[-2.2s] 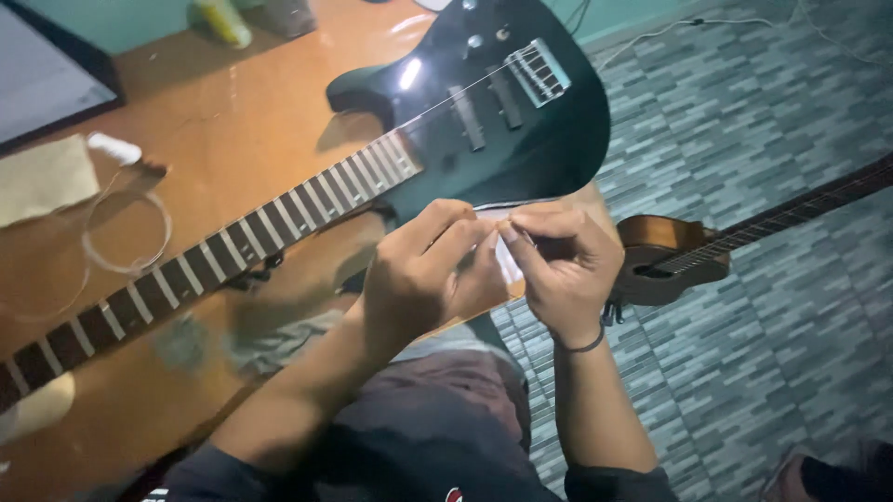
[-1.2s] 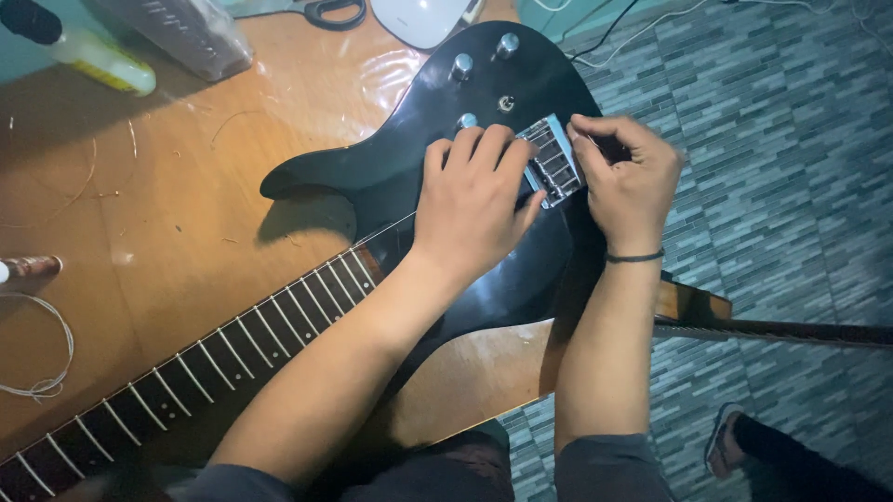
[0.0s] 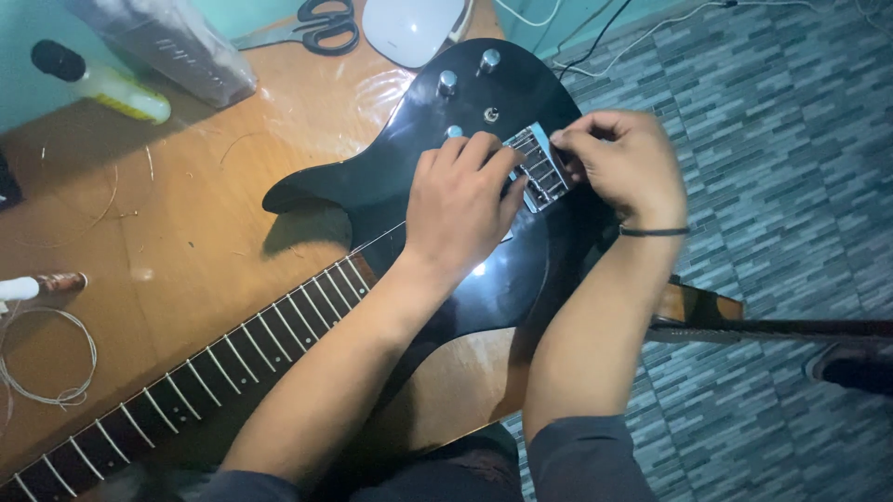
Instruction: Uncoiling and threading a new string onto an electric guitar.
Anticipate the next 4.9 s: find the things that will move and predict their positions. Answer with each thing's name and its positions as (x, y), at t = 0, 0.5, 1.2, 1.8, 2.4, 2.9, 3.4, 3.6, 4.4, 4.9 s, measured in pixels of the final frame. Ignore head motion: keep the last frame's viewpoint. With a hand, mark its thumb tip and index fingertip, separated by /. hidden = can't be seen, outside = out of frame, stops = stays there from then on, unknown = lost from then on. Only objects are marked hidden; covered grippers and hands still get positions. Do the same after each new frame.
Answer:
metal guitar string: (558, 144) (555, 148) (559, 149) (591, 163) (367, 295) (192, 467) (485, 296) (489, 317) (465, 312) (435, 374)
left hand: (517, 182)/(511, 166) (518, 178)/(514, 166) (538, 156)/(530, 159) (525, 134)/(522, 144) outside outside (402, 305)/(391, 283) (494, 247)/(455, 240) (462, 357)/(456, 373) outside
right hand: (561, 137)/(556, 137) (561, 144)/(551, 142) (569, 161)/(561, 145) (616, 178)/(614, 172) (582, 174)/(591, 152) (552, 144)/(555, 130) (501, 176)/(501, 152) (498, 176)/(501, 151) (591, 168)/(596, 156) (556, 136)/(567, 118)

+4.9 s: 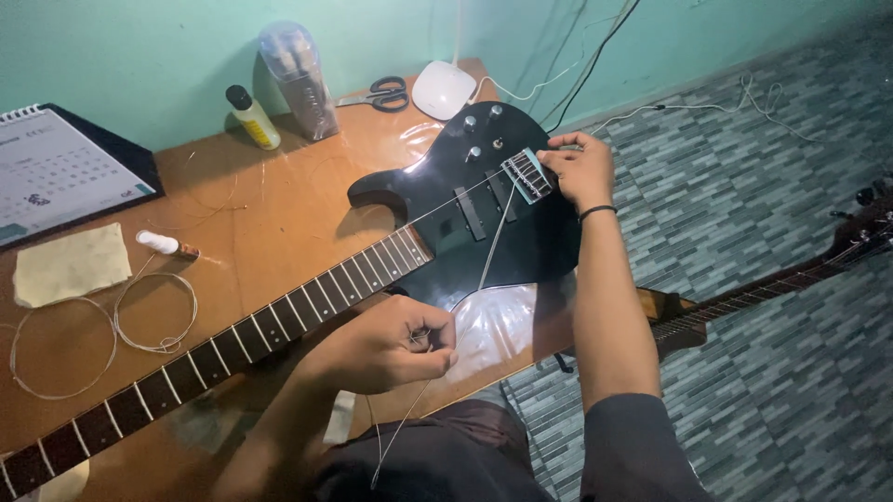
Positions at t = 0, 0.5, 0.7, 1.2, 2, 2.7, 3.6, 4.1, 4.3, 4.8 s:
metal guitar string: (467, 304) (420, 306) (403, 290) (339, 296) outside outside outside outside outside outside
left hand: (454, 357)/(436, 366) (408, 337)/(399, 351) (391, 323)/(382, 341) (306, 324)/(288, 345) outside outside outside outside outside outside
right hand: (541, 159)/(548, 147) (546, 153)/(552, 148) (539, 157)/(550, 150) (385, 239)/(389, 248) outside outside outside outside outside outside

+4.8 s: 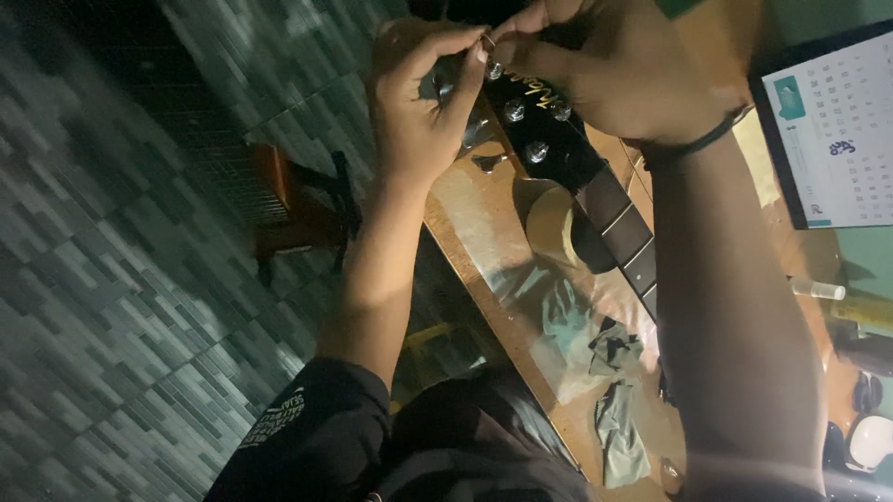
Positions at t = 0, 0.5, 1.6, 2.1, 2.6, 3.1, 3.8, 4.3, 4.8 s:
metal guitar string: (490, 38) (488, 33) (501, 40) (504, 45) (503, 51) (504, 54) (499, 55) (503, 58) (521, 54)
left hand: (480, 52)/(481, 40) (482, 46)/(478, 31) (477, 51)/(489, 47) (461, 49)/(484, 45) (458, 63)/(483, 55) (465, 65)/(487, 59) (470, 59)/(479, 69) (492, 72)/(478, 63) (495, 75)/(491, 53)
right hand: (501, 47)/(493, 45) (502, 36)/(500, 31) (515, 41)/(503, 43) (517, 44)/(510, 47) (518, 50)/(512, 49) (510, 65)/(503, 48) (534, 61)/(511, 64) (533, 62)/(511, 62) (523, 55)/(518, 39)

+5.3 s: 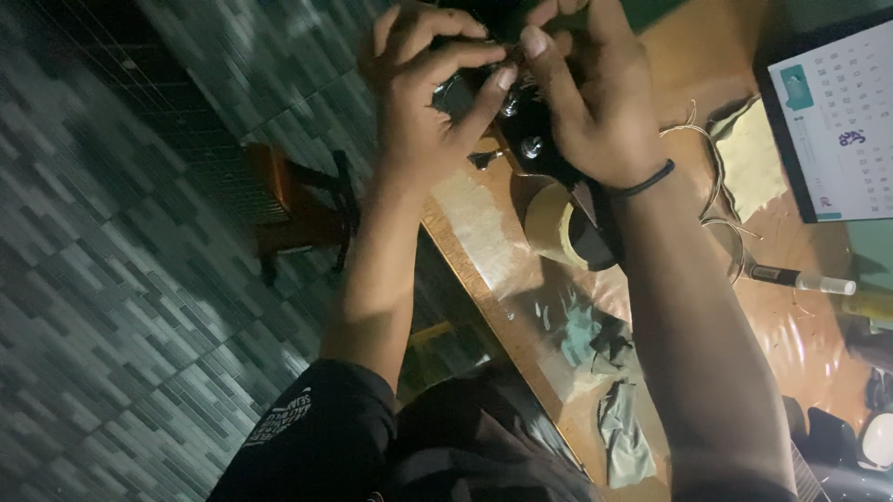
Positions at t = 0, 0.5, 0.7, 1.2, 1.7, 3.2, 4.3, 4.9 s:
metal guitar string: (516, 50) (500, 50) (494, 51) stops
left hand: (510, 72)/(501, 55) (490, 60)/(493, 45) (484, 54)/(486, 42) (481, 49)/(483, 35) (449, 63)/(474, 43) (477, 75)/(470, 60) (480, 72)/(471, 63) (477, 67)/(469, 63)
right hand: (529, 38)/(535, 31) (513, 53)/(516, 48) (497, 61)/(509, 43) (517, 54)/(501, 44) (521, 48)/(504, 47) (522, 49)/(498, 55) (517, 49)/(496, 48) (513, 57)/(497, 59)

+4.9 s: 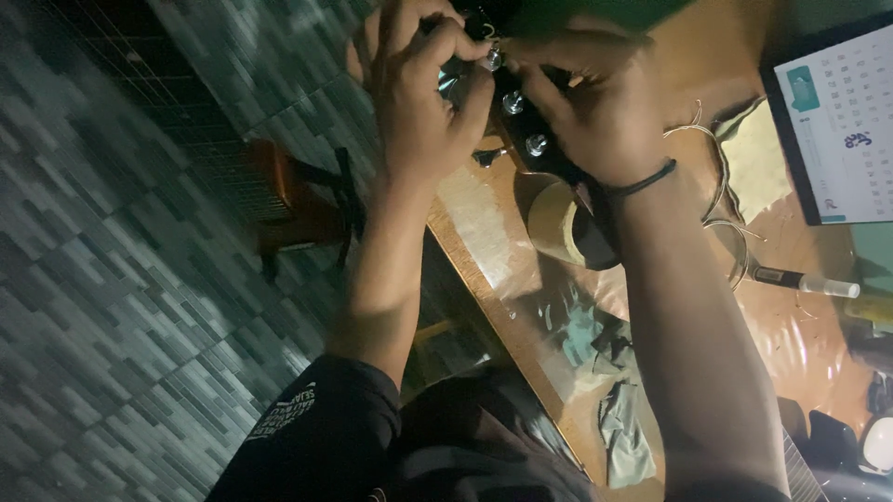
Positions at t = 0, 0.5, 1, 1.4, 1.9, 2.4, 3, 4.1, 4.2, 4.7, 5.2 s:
left hand: (484, 65)/(476, 60) (489, 69)/(477, 58) (486, 72)/(474, 59) (507, 62)/(497, 42) (496, 54)/(476, 59) (492, 83)/(475, 49) (493, 75)/(469, 63) (490, 70)/(480, 59) (493, 70)/(474, 56) (491, 66)/(479, 56) (494, 74)/(478, 63)
right hand: (521, 55)/(504, 57) (525, 44)/(514, 47) (517, 45)/(514, 52) (518, 46)/(515, 43) (507, 49)/(500, 40) (510, 44)/(503, 40) (522, 56)/(498, 43) (514, 68)/(507, 44) (514, 61)/(509, 48) (518, 63)/(509, 57) (560, 59)/(571, 67)

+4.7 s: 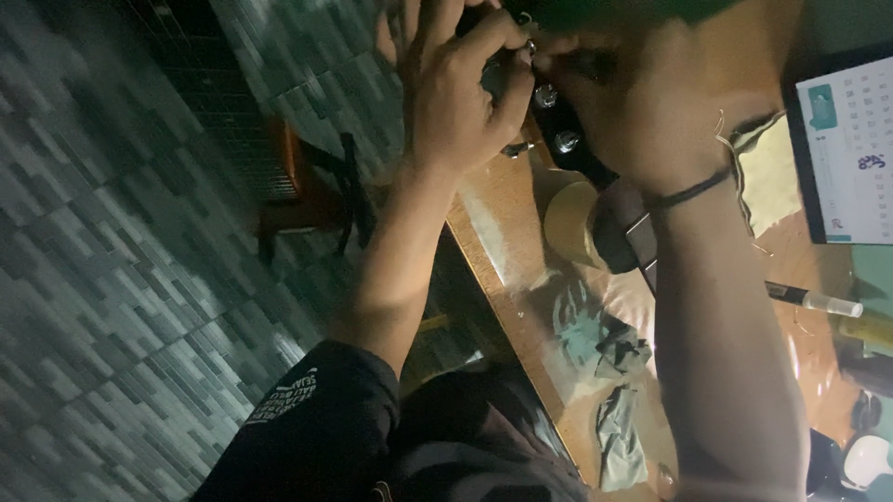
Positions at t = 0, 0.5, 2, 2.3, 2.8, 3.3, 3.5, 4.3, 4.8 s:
metal guitar string: (534, 46) (534, 42) (539, 39) (538, 41) (541, 40) (536, 38) (536, 39) (673, 183) (675, 186)
left hand: (524, 58)/(512, 47) (524, 67)/(510, 54) (526, 54)/(517, 51) (524, 57)/(515, 55) (525, 56)/(523, 48) (518, 65)/(519, 47) (521, 66)/(520, 50) (482, 83)/(481, 47) (477, 79)/(479, 52)
right hand: (550, 58)/(542, 51) (589, 58)/(599, 67) (551, 45)/(560, 26) (576, 52)/(563, 34) (580, 109)/(544, 50) (538, 104)/(542, 48) (532, 87)/(533, 65) (511, 104)/(543, 53) (519, 114)/(568, 25)

